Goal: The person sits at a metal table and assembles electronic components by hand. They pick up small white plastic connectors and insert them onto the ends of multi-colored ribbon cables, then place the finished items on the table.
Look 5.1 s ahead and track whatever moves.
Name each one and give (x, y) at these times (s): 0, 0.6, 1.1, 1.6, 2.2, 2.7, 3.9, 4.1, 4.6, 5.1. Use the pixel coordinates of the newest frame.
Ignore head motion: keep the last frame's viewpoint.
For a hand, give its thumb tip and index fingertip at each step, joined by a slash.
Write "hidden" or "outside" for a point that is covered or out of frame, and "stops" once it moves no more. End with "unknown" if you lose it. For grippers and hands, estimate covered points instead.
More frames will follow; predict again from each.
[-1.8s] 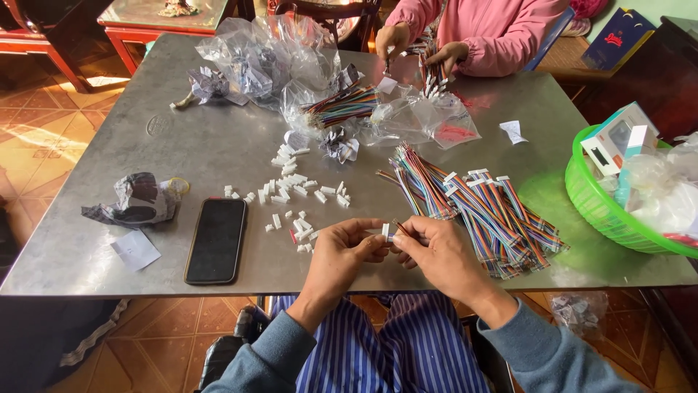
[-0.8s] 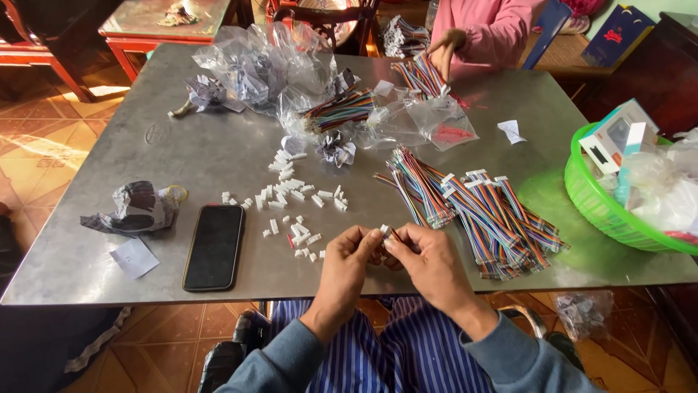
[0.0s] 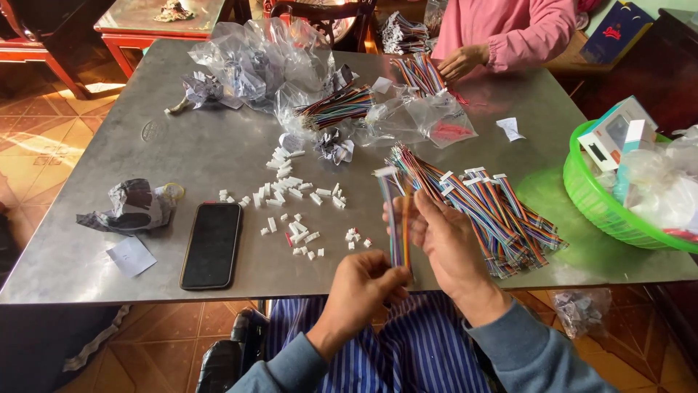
multi-colored ribbon cable: (397, 227) (391, 218) (411, 237) (412, 286) (423, 283) (426, 276) (422, 277) (422, 278) (399, 250) (392, 239)
small white plastic connector: (385, 171) (388, 157) (414, 180) (371, 238) (377, 239) (382, 240) (381, 238) (383, 239) (382, 237) (378, 228)
left hand: (408, 271)/(403, 283) (396, 255)/(387, 267) (412, 283)/(410, 287) (395, 238)/(377, 213) (381, 236)/(380, 245) (382, 241)/(383, 240) (378, 241)/(383, 232) (379, 242)/(384, 233) (380, 243)/(381, 231) (376, 234)/(376, 223)
right hand: (419, 196)/(395, 203) (390, 252)/(390, 251) (421, 207)/(421, 203) (390, 243)/(396, 253) (387, 250)/(388, 253) (399, 239)/(400, 244) (397, 239)/(395, 245) (399, 238)/(398, 245) (399, 240)/(401, 254) (392, 232)/(390, 238)

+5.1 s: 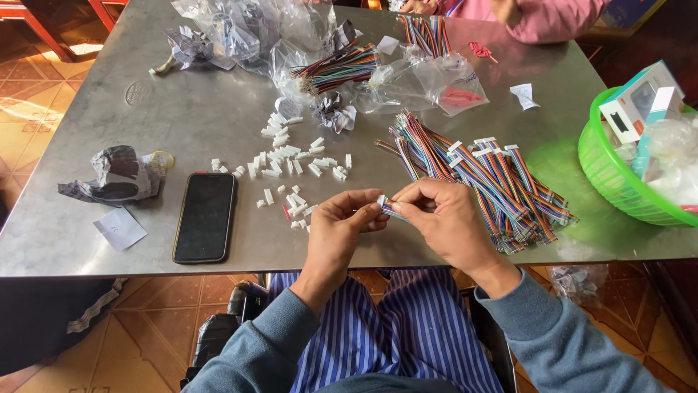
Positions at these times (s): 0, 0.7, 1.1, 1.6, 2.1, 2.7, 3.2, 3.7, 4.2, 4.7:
multi-colored ribbon cable: (397, 213) (399, 210) (397, 209) (401, 214) (398, 214) (398, 216) (392, 218) (410, 253) (401, 265) (410, 255)
left hand: (379, 208)/(380, 195) (379, 201)/(379, 189) (377, 203)/(378, 190) (379, 202)/(380, 189) (377, 204)/(378, 192) (378, 203)/(379, 193) (381, 194)/(385, 197) (374, 192)/(379, 201) (375, 197)/(371, 215) (364, 197)/(373, 183)
right hand: (397, 205)/(395, 212) (396, 196)/(393, 202) (396, 197)/(393, 206) (390, 203)/(392, 209) (387, 207)/(391, 213) (392, 204)/(388, 210) (389, 204)/(384, 213) (381, 208)/(381, 214) (379, 232)/(383, 237) (390, 221)/(394, 231)

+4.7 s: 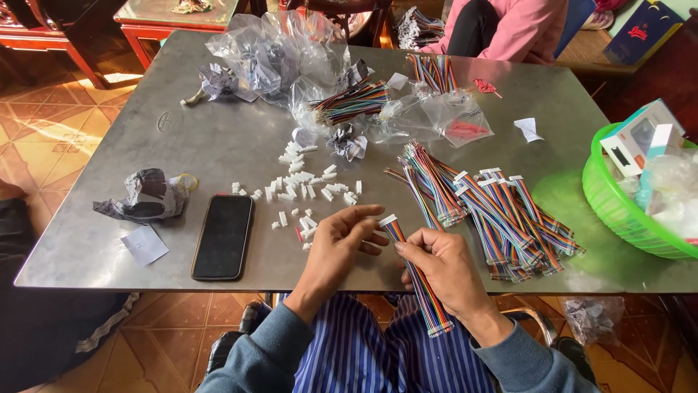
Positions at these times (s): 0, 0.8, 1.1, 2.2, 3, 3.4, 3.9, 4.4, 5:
multi-colored ribbon cable: (417, 278) (419, 286) (425, 288) (429, 269) (500, 219) (492, 218) stops
small white plastic connector: (387, 221) (390, 225) (393, 229) (410, 213) (475, 172) (461, 175) stops
multi-colored ribbon cable: (421, 200) (421, 200) (421, 200) (421, 200) (421, 200) (431, 205) (407, 206) (396, 204) (412, 212)
left hand: (373, 222)/(382, 209) (400, 241)/(396, 219) (404, 243)/(399, 221) (372, 249)/(374, 227) (380, 251)/(381, 234) (399, 261)/(403, 245) (398, 250)/(393, 227) (386, 245)/(374, 209) (390, 248)/(375, 208)
right hand: (397, 245)/(401, 256) (397, 257)/(399, 263) (403, 256)/(404, 265) (419, 251)/(424, 262) (493, 202)/(497, 206) (433, 204)/(436, 204) (402, 214)/(406, 200) (385, 237)/(388, 242) (389, 238)/(392, 244)

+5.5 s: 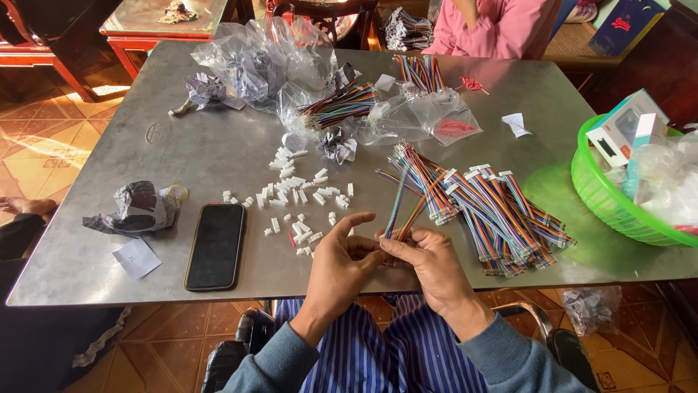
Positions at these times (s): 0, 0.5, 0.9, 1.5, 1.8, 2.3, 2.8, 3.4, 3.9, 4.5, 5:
multi-colored ribbon cable: (401, 216) (411, 226) (422, 245) (410, 290) (411, 284) (429, 295) (451, 298) (422, 249) (463, 270) (442, 230) (414, 236)
small white plastic connector: (350, 189) (350, 189) (350, 189) (350, 189) (350, 189) (350, 189) (350, 189) (350, 189) (350, 189) (362, 211) (375, 235)
left hand: (390, 255)/(377, 215) (395, 269)/(388, 224) (403, 284)/(399, 239) (388, 242)/(385, 251) (392, 242)/(390, 249) (400, 255)/(391, 256) (409, 264)/(400, 264) (397, 243)/(387, 261) (369, 219)/(364, 214) (375, 200)/(368, 192) (382, 238)/(384, 232)
right hand: (380, 240)/(382, 242) (397, 235)/(399, 231) (420, 211)/(423, 207) (385, 258)/(385, 261) (387, 256)/(389, 261) (393, 269)/(396, 266) (402, 277)/(407, 277) (404, 256)/(401, 261) (426, 243)/(427, 246) (425, 241)/(424, 245) (408, 243)/(409, 249)

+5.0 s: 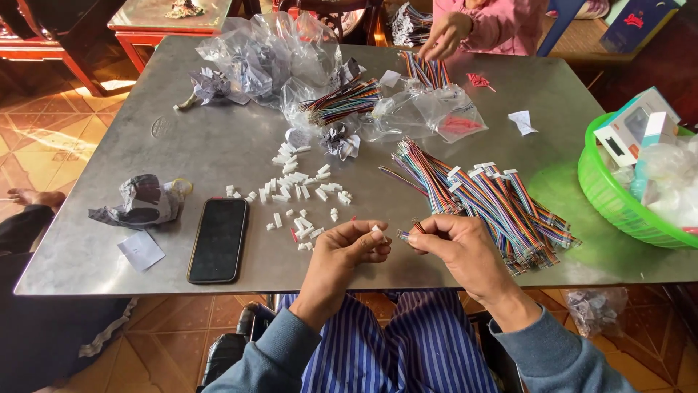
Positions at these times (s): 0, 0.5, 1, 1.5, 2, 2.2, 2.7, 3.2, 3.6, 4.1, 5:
multi-colored ribbon cable: (414, 231) (398, 231) (399, 233) (403, 233) (400, 233) (397, 230) (396, 229) (409, 224) (399, 228) (398, 230) (408, 232)
small white plastic connector: (376, 230) (383, 228) (386, 231) (377, 221) hidden hidden hidden (375, 222) (382, 226) (385, 228) (390, 231)
left hand: (383, 233)/(385, 227) (378, 227)/(385, 216) (383, 229)/(389, 219) (374, 228)/(380, 225) (382, 227)/(388, 238) (380, 225)/(387, 239) (381, 225)/(386, 239) (376, 225)/(378, 211) (378, 226)/(382, 214) (381, 227)/(384, 216) (388, 239)/(388, 219)
right hand: (409, 239)/(410, 245) (396, 239)/(397, 249) (397, 239)/(401, 251) (399, 240)/(398, 251) (393, 240)/(393, 251) (393, 236)/(391, 246) (394, 237)/(393, 248) (404, 230)/(400, 238) (397, 233)/(393, 240) (398, 234)/(398, 243) (404, 245)/(401, 251)

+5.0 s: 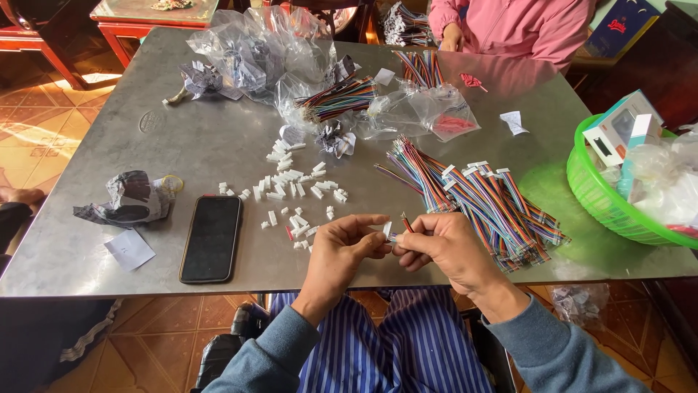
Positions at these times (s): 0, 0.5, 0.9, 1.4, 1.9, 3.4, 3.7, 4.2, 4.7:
left hand: (385, 237)/(385, 218) (383, 238)/(385, 218) (383, 236)/(384, 217) (385, 237)/(387, 218) (380, 233)/(383, 215) (383, 236)/(385, 217) (380, 234)/(383, 216) (380, 225)/(385, 218) (382, 227)/(389, 238)
right hand: (401, 244)/(398, 249) (396, 239)/(401, 245) (391, 240)/(397, 246) (393, 240)/(397, 244) (393, 244)/(396, 249) (391, 238)/(391, 244) (390, 240)/(395, 250) (396, 229)/(390, 238) (388, 234)/(385, 245)

